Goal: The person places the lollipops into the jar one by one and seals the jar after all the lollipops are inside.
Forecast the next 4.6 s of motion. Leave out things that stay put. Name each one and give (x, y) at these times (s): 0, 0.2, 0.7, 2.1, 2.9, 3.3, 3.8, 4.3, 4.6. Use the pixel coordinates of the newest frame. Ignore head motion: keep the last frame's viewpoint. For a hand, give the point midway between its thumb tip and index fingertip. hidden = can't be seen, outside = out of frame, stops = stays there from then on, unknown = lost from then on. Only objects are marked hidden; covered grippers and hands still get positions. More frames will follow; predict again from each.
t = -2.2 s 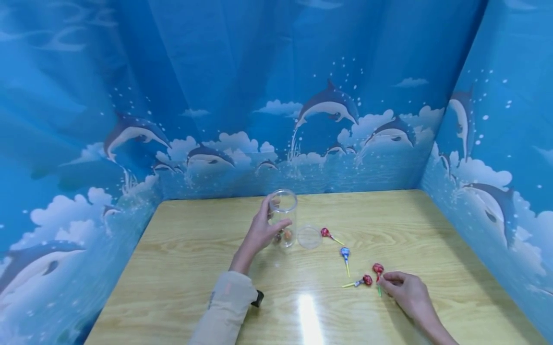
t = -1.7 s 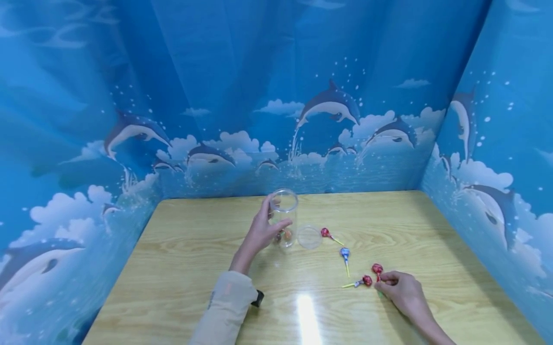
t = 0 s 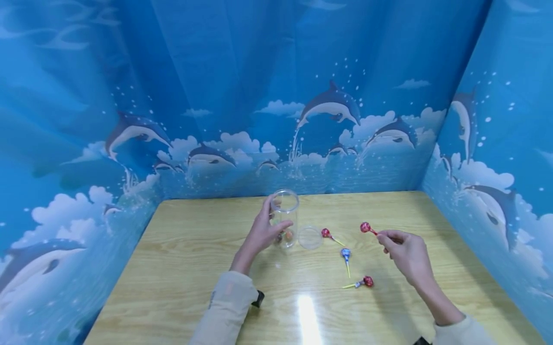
red lollipop with green stick: (366, 228) (365, 218) (358, 203) (297, 183) (288, 191) (287, 195) (288, 197) (286, 201) (287, 201)
right hand: (378, 235) (378, 225) (370, 210) (308, 185) (295, 185) (290, 185) (287, 186) (284, 188) (284, 189)

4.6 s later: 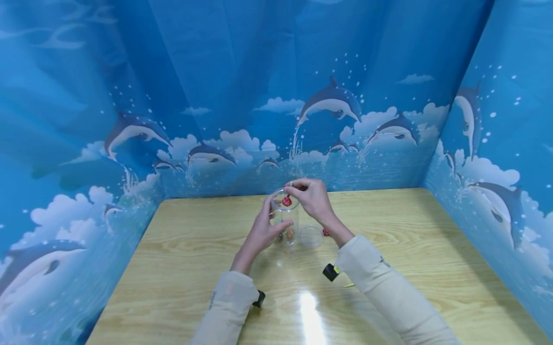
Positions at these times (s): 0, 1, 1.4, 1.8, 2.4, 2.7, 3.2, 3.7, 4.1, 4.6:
right hand: (284, 188) (289, 187) (310, 191) (341, 207) (367, 225) (370, 235) (370, 255) (371, 277) (366, 288) (364, 289)

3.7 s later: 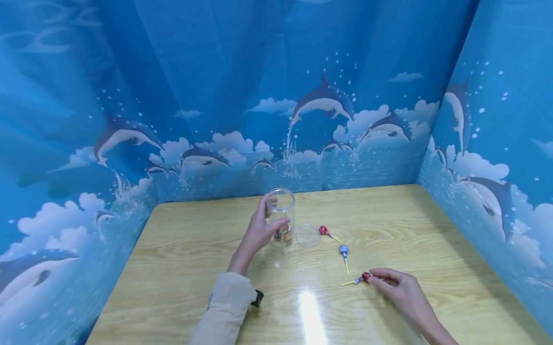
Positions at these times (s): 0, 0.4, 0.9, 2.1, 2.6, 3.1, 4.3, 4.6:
dark red lollipop with blue wrapper twist: (365, 278) (365, 278) (365, 278) (369, 255) (367, 251) (360, 250) (354, 216) (343, 209)
right hand: (367, 275) (362, 286) (361, 287) (364, 265) (365, 264) (368, 264) (368, 221) (356, 211)

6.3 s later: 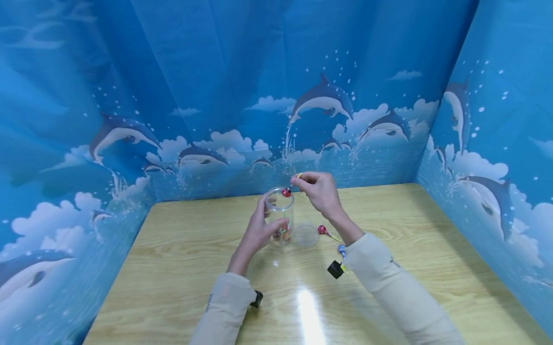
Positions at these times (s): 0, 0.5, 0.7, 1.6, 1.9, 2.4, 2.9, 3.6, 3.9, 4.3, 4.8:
right hand: (291, 182) (280, 187) (280, 188) (279, 187) (290, 186) (332, 197) (350, 234) (351, 260) (348, 263) (345, 266) (345, 266)

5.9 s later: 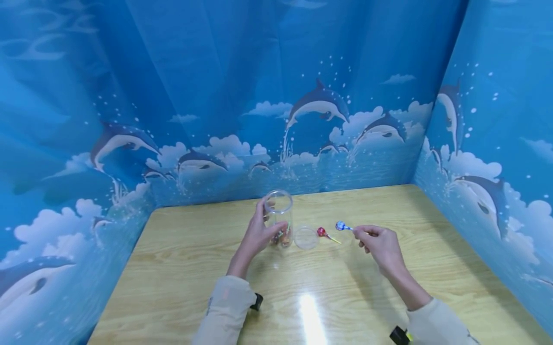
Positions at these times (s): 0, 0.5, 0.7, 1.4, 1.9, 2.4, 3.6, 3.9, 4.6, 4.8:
blue lollipop with yellow stick: (341, 226) (325, 205) (319, 200) (295, 190) (284, 193) (281, 196) (282, 217) (282, 221) (283, 232) (283, 232)
right hand: (354, 231) (338, 207) (332, 200) (306, 186) (292, 185) (286, 188) (277, 192) (281, 190) (302, 189) (310, 190)

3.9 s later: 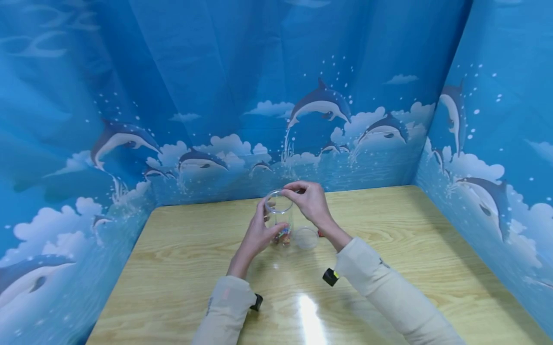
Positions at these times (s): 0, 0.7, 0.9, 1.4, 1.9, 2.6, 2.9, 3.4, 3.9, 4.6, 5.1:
right hand: (282, 190) (303, 189) (311, 190) (327, 197) (340, 209) (345, 228) (341, 235) (338, 239) (334, 241) (334, 242) (340, 235)

